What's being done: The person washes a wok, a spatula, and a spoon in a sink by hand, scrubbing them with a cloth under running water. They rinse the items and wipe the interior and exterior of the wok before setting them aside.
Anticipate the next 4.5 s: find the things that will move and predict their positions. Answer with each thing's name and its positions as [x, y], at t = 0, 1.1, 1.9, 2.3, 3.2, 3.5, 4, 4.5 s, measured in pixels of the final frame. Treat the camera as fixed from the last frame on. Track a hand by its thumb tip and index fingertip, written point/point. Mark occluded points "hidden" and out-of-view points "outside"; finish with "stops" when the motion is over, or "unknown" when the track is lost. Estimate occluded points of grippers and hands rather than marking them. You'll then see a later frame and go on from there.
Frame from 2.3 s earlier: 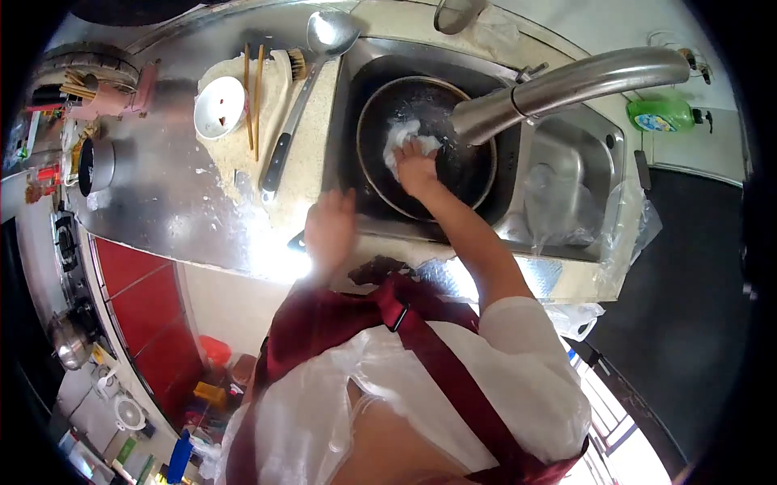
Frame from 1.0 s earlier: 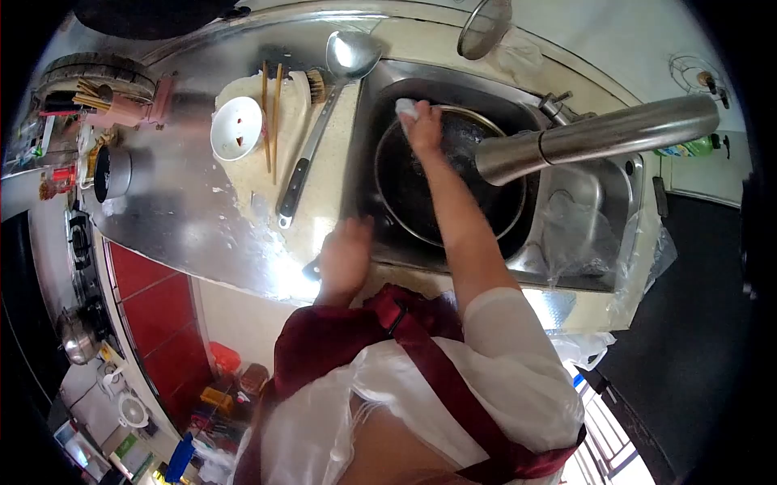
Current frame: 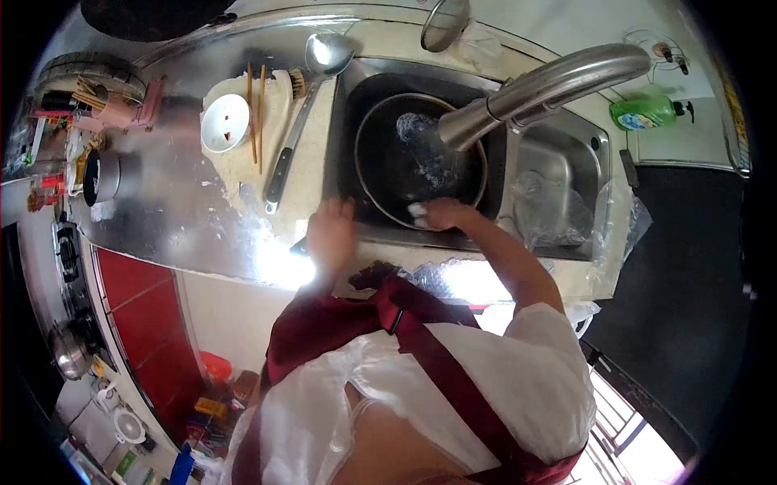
white dishcloth: [419, 213] [426, 150] [368, 185] [354, 165] [402, 128] [433, 130] [403, 198] [401, 122]
right hand: [419, 223]/[420, 210] [430, 166]/[433, 144] [370, 196]/[361, 184] [357, 172]/[351, 158] [390, 154]/[390, 135] [428, 148]/[435, 128] [389, 216]/[391, 202] [399, 145]/[399, 124]

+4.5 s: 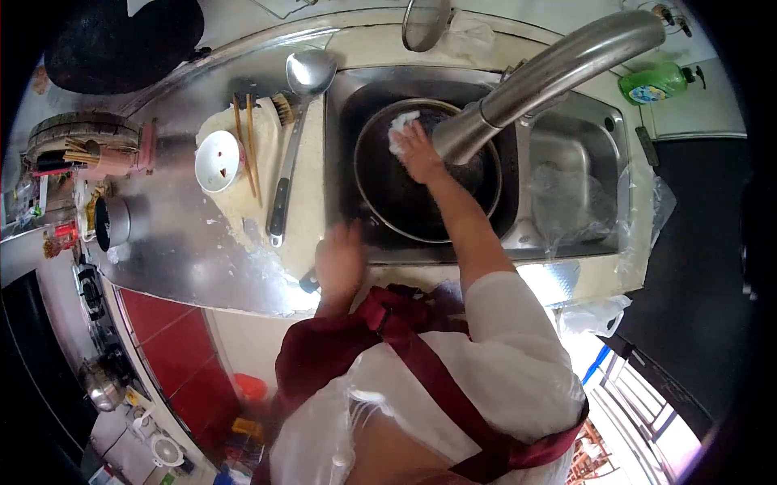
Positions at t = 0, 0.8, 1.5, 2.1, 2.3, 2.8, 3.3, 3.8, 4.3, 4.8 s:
black wok with handle: [427, 171] [420, 172] [429, 182] [406, 217] [400, 229] [436, 176] [423, 172] stops
white dishcloth: [402, 130] [415, 213] hidden hidden hidden hidden [437, 176] [497, 107] [439, 160] [424, 171]
steel faucet lever: [514, 74] [514, 74] [514, 74] [514, 74] [514, 74] [514, 74] [514, 74] [516, 70] [518, 97] [518, 97]
left hand: [363, 248]/[354, 221] [352, 258]/[347, 239] [417, 230]/[414, 208] [577, 195]/[551, 182] [574, 194]/[553, 186] [366, 227]/[352, 224] [306, 258]/[322, 245] [322, 260]/[357, 267] [383, 182]/[399, 176] [408, 145]/[413, 139]
right hand: [404, 154]/[400, 133] [398, 226]/[404, 219] [393, 221]/[402, 192] [427, 199]/[421, 189] [416, 206]/[413, 176] [410, 220]/[412, 191] [420, 178]/[439, 162] [485, 74]/[527, 58] [453, 124]/[442, 120] [424, 150]/[411, 140]

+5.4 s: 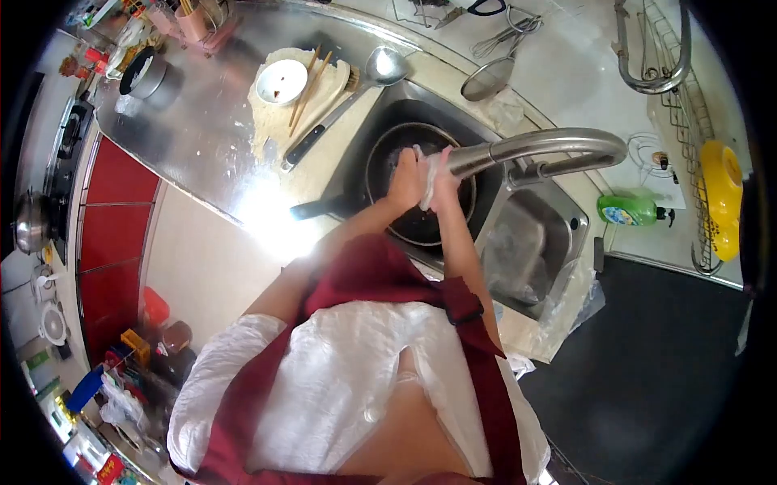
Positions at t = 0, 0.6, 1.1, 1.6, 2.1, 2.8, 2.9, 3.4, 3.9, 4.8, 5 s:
white dishcloth: [426, 177] [425, 171] [421, 174] [426, 167] [426, 184] [433, 180] [436, 181] [365, 171] [333, 172] [376, 167] [376, 160]
left hand: [423, 160]/[417, 157] [392, 186]/[394, 174] [396, 180]/[399, 168] [430, 166]/[420, 160] [416, 187]/[405, 160] [322, 210]/[317, 200] [319, 195]/[316, 192] [275, 156]/[327, 132] [294, 135]/[345, 130] [323, 117]/[375, 112] [343, 110]/[383, 105]
right hand: [447, 147]/[431, 153] [430, 165]/[427, 155] [446, 155]/[427, 147] [447, 162]/[429, 159] [440, 160]/[425, 161] [434, 171]/[439, 156] [437, 174]/[445, 159] [366, 173]/[370, 160] [331, 191]/[341, 168] [370, 184]/[384, 152] [377, 173]/[385, 145]

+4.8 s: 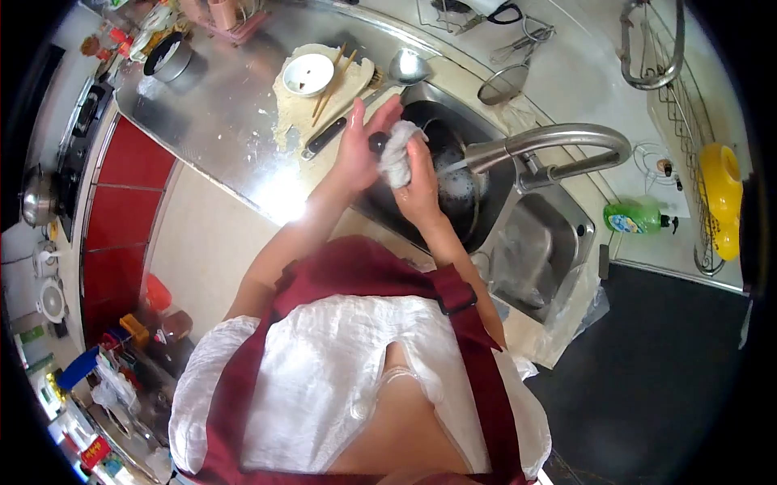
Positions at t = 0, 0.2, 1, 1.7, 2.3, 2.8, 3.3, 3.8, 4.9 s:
black wok with handle: [442, 176] [453, 180] [456, 187] [470, 184] [480, 161] [477, 170] [483, 164] [479, 161] [477, 171]
white dishcloth: [399, 152] [399, 146] [444, 164] [424, 217] [444, 163] [417, 190] [464, 198] [433, 137] [456, 207]
left hand: [353, 101]/[400, 102] [372, 96]/[408, 97] [438, 106]/[448, 91] [404, 111]/[395, 117] [399, 111]/[394, 123] [393, 106]/[391, 118] [399, 111]/[396, 123] [390, 108]/[390, 120] [391, 120]/[388, 133]
right hand: [392, 168]/[408, 137] [399, 159]/[409, 132] [455, 155]/[457, 146] [426, 221]/[428, 207] [448, 165]/[451, 162] [418, 187]/[411, 177] [447, 201]/[455, 188] [431, 139]/[437, 129] [436, 220]/[441, 208]

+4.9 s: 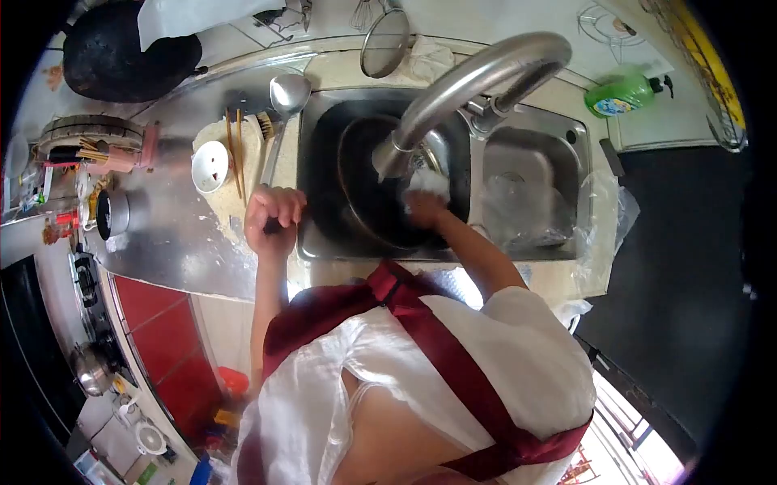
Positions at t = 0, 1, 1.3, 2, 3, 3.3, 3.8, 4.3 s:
black wok with handle: [391, 182] [384, 257] [390, 210] [387, 190] [375, 199] [375, 200] [374, 209] [374, 210]
white dishcloth: [427, 187] [434, 209] [443, 202] [412, 188] [386, 221] hidden hidden hidden
steel pull-out faucet spray head: [392, 155] [392, 155] [392, 155] [392, 155] [391, 157] [354, 187] [332, 194] [341, 183]
left hand: [260, 209]/[272, 215] [318, 163]/[304, 189] [260, 170]/[272, 183] [270, 241]/[274, 247] [302, 244]/[293, 230] [303, 265]/[293, 252] [235, 246]/[260, 226] [263, 231]/[273, 217]
right hand: [411, 215]/[412, 198] [435, 191]/[434, 187] [446, 185]/[444, 183] [413, 180]/[417, 172] [360, 174]/[368, 147] [339, 182]/[329, 167] [326, 179]/[302, 170] [330, 173]/[317, 159]

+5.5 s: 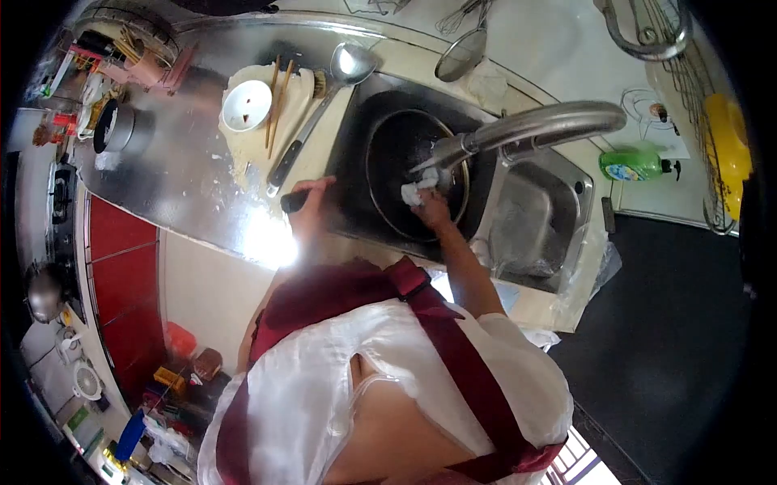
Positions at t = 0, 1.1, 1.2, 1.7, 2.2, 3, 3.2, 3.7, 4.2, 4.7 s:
black wok with handle: [416, 175] [408, 166] [409, 166] [414, 160] [422, 174] [438, 191] [460, 205] [468, 270] [471, 208] [408, 173]
white dishcloth: [419, 188] [403, 207] [424, 194] [391, 131] [426, 213] [425, 168] [420, 163] [443, 159] [472, 172] [481, 163]
left hand: [320, 185]/[318, 185] [311, 177]/[311, 179] [312, 179]/[311, 181] [322, 175]/[322, 175] [338, 174]/[337, 175] [409, 123]/[396, 136] [461, 147]/[434, 152] [550, 196]/[526, 180] [318, 117]/[313, 125] [192, 171]/[207, 178]
right hand: [414, 209]/[419, 193] [418, 230]/[413, 218] [433, 215]/[433, 204] [370, 156]/[383, 137] [413, 213]/[417, 212] [439, 141]/[427, 138] [430, 141]/[424, 132] [440, 143]/[448, 134] [465, 155]/[479, 155] [474, 162]/[481, 158]

